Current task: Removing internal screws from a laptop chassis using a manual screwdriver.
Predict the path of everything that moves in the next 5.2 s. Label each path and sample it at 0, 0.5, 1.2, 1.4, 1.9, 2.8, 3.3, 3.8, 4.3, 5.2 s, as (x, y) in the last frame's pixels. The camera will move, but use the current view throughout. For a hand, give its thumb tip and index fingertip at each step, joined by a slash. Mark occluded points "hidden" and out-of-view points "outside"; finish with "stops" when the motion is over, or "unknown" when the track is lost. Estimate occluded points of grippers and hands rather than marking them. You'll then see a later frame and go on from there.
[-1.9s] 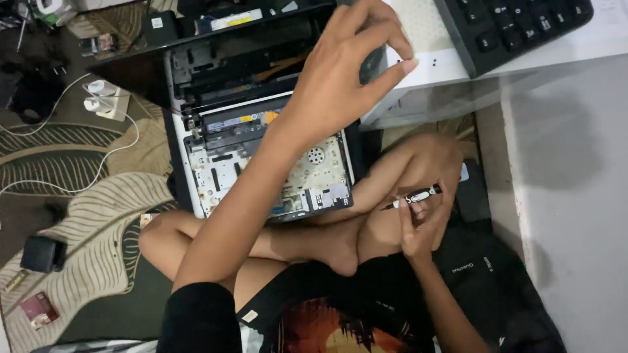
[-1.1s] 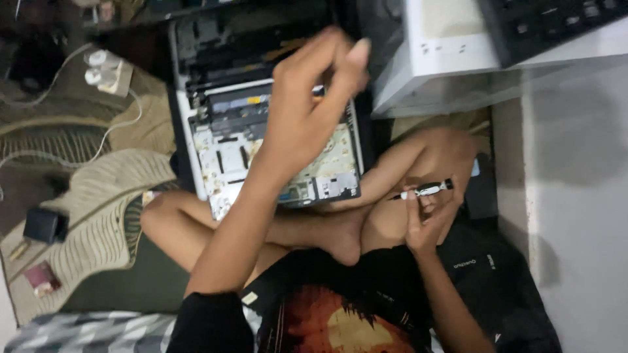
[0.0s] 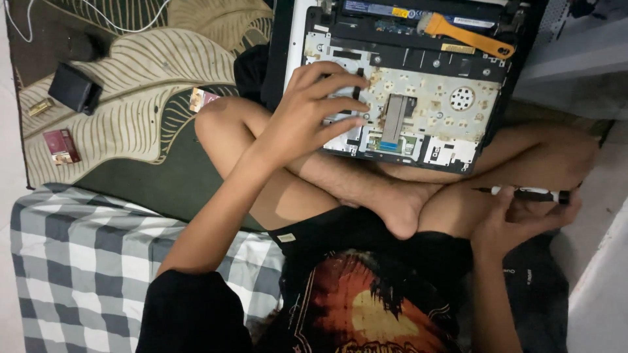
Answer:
black and white screwdriver: (528, 194) (418, 159) (459, 116) (466, 83) (474, 72) (446, 131) (414, 140) (402, 118) (374, 127) (381, 120)
flat ribbon cable with blue tip: (394, 122) (394, 122) (407, 100) (410, 84) (412, 78) (405, 105) stops
left hand: (363, 125)/(368, 109) (367, 115)/(366, 110) (367, 114)/(368, 111) (369, 118)/(370, 111) (396, 119)/(391, 105) (357, 120)/(365, 110) (362, 116)/(361, 112) (359, 115)/(359, 111) (361, 114)/(362, 111) (365, 113)/(365, 109)
right hand: (515, 188)/(576, 193) (391, 161)/(457, 150) (432, 117)/(509, 83) (442, 88)/(521, 52) (447, 77)/(532, 42) (423, 131)/(500, 122) (394, 134)/(446, 130) (390, 121)/(434, 104) (363, 126)/(377, 122) (358, 130)/(366, 114)

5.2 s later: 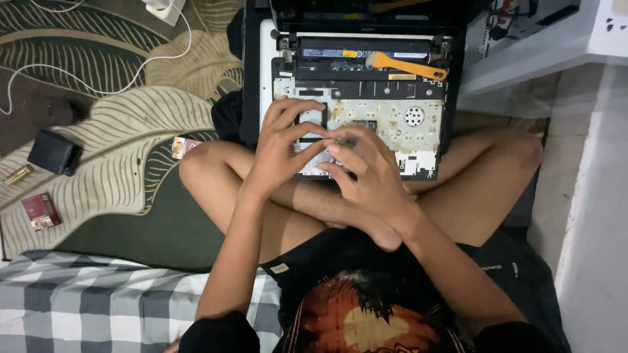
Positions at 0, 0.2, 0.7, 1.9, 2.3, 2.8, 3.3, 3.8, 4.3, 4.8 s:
black and white screwdriver: (342, 144) hidden hidden (342, 140) (345, 144) (350, 143) (411, 133) (473, 149) (526, 193) (507, 187)
tiny black screw: hidden hidden hidden hidden hidden hidden (354, 157) (400, 169) (606, 81) outside
left hand: (330, 140)/(330, 137) (331, 141)/(330, 136) (331, 142)/(330, 137) (332, 141)/(329, 138) (332, 141)/(329, 138) (332, 141)/(329, 138) (329, 145)/(333, 141) (396, 173)/(395, 171) (590, 88)/(606, 75) outside
right hand: (326, 156)/(328, 141) (329, 155)/(327, 140) (334, 156)/(327, 142) (340, 150)/(346, 121) (338, 152)/(348, 127) (341, 149)/(361, 120) (390, 144)/(450, 103) (453, 157)/(525, 126) (504, 189)/(564, 186) (488, 186)/(539, 182)

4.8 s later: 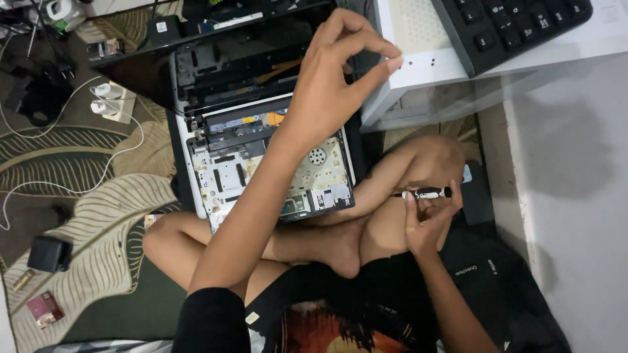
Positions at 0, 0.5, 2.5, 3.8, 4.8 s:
black and white screwdriver: (427, 193) (425, 194) (420, 197) (347, 204) (294, 180)
flat ribbon cable with blue tip: (270, 188) (270, 188) (270, 188) (265, 175) (257, 165)
right hand: (411, 196)/(451, 182) (411, 196)/(450, 182) (408, 196)/(447, 185) (339, 212)/(371, 177) (290, 185)/(307, 163)

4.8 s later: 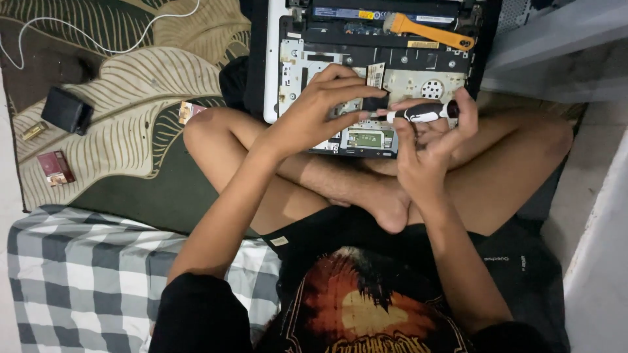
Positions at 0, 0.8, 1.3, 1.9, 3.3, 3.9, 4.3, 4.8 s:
black and white screwdriver: (420, 113) (408, 112) (369, 122) (370, 125) (376, 115) stops
right hand: (404, 117)/(457, 96) (390, 117)/(434, 94) (367, 121)/(372, 114) (366, 124)/(373, 115) (365, 125)/(381, 98) (372, 119)/(381, 99) (362, 124)/(378, 99) (363, 126)/(384, 97)

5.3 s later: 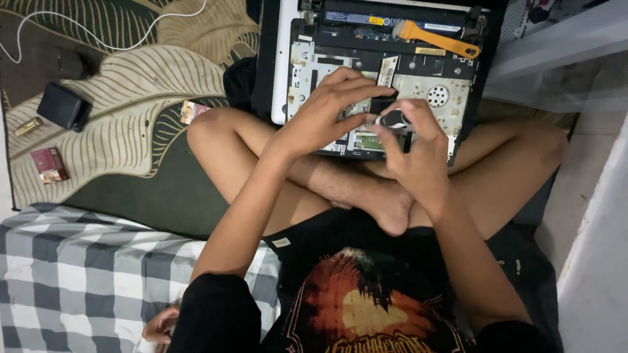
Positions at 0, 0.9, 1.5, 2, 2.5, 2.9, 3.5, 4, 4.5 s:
black and white screwdriver: (391, 119) (394, 119) (458, 112) (555, 160) (585, 177) (560, 189) (518, 182) stops
flat ribbon cable with blue tip: (387, 74) (387, 74) (386, 104) (382, 120) stops
tiny black screw: hidden hidden (390, 132) (435, 175) (481, 179) outside outside outside hidden
left hand: (376, 118)/(393, 89) (376, 119)/(392, 90) (379, 121)/(392, 107) (406, 159)/(409, 144) (477, 181)/(477, 175) outside/(626, 108) outside outside outside
right hand: (376, 128)/(404, 106) (382, 126)/(413, 99) (431, 118)/(510, 87) (488, 153)/(600, 124) (554, 182)/outside (539, 184)/(606, 187) (500, 182)/(554, 179) stops

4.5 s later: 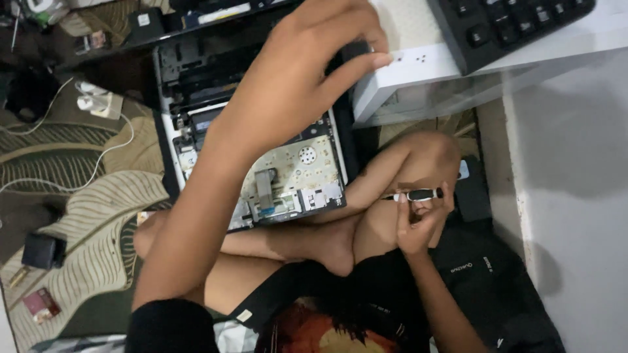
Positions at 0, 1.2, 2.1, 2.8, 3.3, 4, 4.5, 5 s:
black and white screwdriver: (417, 195) (401, 199) (404, 198) (395, 201) (301, 179) (263, 197) (267, 195) (259, 199)
flat ribbon cable with blue tip: (264, 192) (257, 162) (271, 177) (268, 175) (267, 169) stops
left hand: (386, 60)/(376, 61) (239, 171)/(240, 180) (274, 196)/(273, 173) (269, 190)/(265, 186) stops
right hand: (406, 198)/(445, 184) (391, 193)/(424, 189) (393, 193)/(427, 188) (379, 199)/(426, 193) (294, 184)/(319, 166) (265, 196)/(252, 194) (269, 195)/(258, 192) (259, 200)/(249, 189)

